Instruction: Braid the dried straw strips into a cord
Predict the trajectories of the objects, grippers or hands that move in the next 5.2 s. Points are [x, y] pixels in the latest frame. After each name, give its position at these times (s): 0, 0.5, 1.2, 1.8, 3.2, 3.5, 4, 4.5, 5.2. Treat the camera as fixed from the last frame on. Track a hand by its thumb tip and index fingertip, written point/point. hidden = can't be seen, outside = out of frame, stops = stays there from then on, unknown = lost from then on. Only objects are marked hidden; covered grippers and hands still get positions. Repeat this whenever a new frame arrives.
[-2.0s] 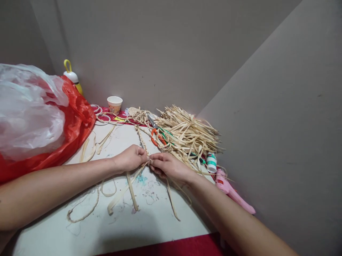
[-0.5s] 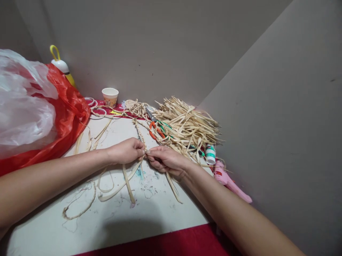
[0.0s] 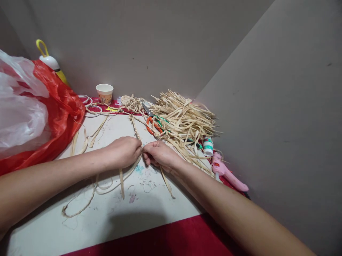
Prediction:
left hand: [142, 150]/[138, 157] [133, 165]/[136, 165] [139, 137]/[140, 136] [142, 150]/[142, 155] [144, 149]/[142, 154] [144, 151]/[141, 155] [142, 153]/[136, 155] [145, 151]/[138, 154] [146, 149]/[140, 152]
right hand: [143, 151]/[145, 158] [142, 153]/[149, 156] [142, 150]/[143, 156] [143, 150]/[145, 157] [145, 152]/[146, 159] [147, 151]/[145, 156] [146, 150]/[153, 158] [142, 158]/[142, 164] [157, 139]/[158, 147]

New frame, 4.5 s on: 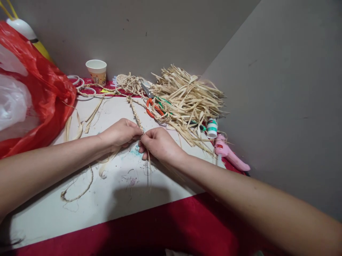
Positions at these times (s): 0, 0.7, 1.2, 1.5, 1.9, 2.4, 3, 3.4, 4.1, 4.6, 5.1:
left hand: [144, 134]/[136, 138] [145, 132]/[138, 135] [144, 134]/[139, 137] [146, 134]/[138, 136] [147, 134]/[139, 139] [144, 136]/[137, 139] [138, 134]/[133, 137] [139, 148]/[142, 152] [142, 121]/[141, 123] [145, 134]/[141, 137] [145, 133]/[142, 136]
right hand: [141, 142]/[141, 148] [157, 120]/[157, 130] [139, 129]/[145, 140] [139, 131]/[152, 137] [141, 132]/[149, 137] [139, 131]/[149, 137] [141, 137]/[146, 139] [142, 135]/[150, 138] [143, 131]/[146, 136] [140, 133]/[145, 138] [142, 130]/[146, 138]

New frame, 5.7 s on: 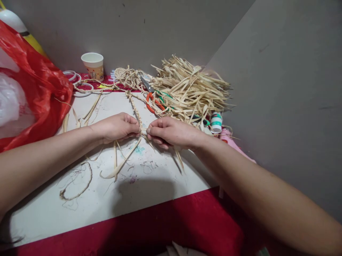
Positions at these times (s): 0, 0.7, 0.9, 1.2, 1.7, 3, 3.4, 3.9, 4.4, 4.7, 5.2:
single dried straw strip: hidden hidden hidden hidden hidden hidden hidden [220, 95] [222, 96] [247, 73] [135, 159]
right hand: [148, 133]/[151, 140] [136, 142]/[141, 156] [148, 159]/[161, 170] [166, 113]/[169, 123] [195, 75]/[194, 80] [244, 71]/[247, 70] [233, 91]/[224, 87] [216, 95]/[220, 98] [223, 99]/[219, 93] [244, 84]/[236, 83] [141, 172]/[133, 169]

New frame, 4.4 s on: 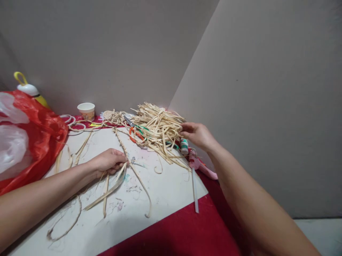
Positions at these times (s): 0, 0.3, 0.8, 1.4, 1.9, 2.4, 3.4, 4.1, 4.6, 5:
single dried straw strip: [179, 131] [184, 120] [122, 184] [115, 195] [106, 199] [110, 198] [113, 198] [124, 188] [120, 189] [123, 194]
left hand: [129, 161]/[129, 165] [128, 162]/[127, 166] [129, 161]/[127, 166] [127, 162]/[127, 167] [127, 160]/[122, 164] [126, 160]/[122, 163] [126, 157]/[124, 160] [128, 160]/[128, 162] [127, 159]/[127, 161] [127, 162]/[126, 165]
right hand: [180, 133]/[177, 129] [185, 126]/[182, 125] [127, 194]/[121, 193] [120, 204]/[115, 206] [112, 205]/[109, 204] [115, 182]/[121, 188] [113, 180]/[117, 188] [123, 163]/[129, 178] [121, 164]/[123, 175] [125, 160]/[124, 173]

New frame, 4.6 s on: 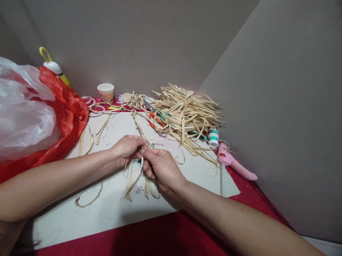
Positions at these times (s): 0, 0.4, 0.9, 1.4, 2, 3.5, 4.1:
single dried straw strip: [139, 173] [143, 178] [145, 178] [147, 176] [151, 172] [165, 171] [169, 172]
right hand: [141, 148]/[143, 160] [147, 145]/[145, 157] [150, 122]/[151, 124] [148, 147]/[145, 145] [154, 148]/[151, 149] [166, 155]/[165, 155] [165, 126]/[160, 121]

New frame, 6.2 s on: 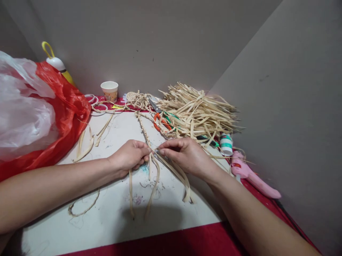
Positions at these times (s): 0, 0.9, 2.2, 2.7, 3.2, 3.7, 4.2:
single dried straw strip: [175, 167] [180, 167] [177, 174] stops
right hand: [161, 151]/[159, 154] [168, 152]/[165, 157] [160, 151]/[157, 154] [155, 155]/[153, 157] [155, 154]/[155, 160] [158, 149]/[161, 161] [155, 154]/[156, 158]

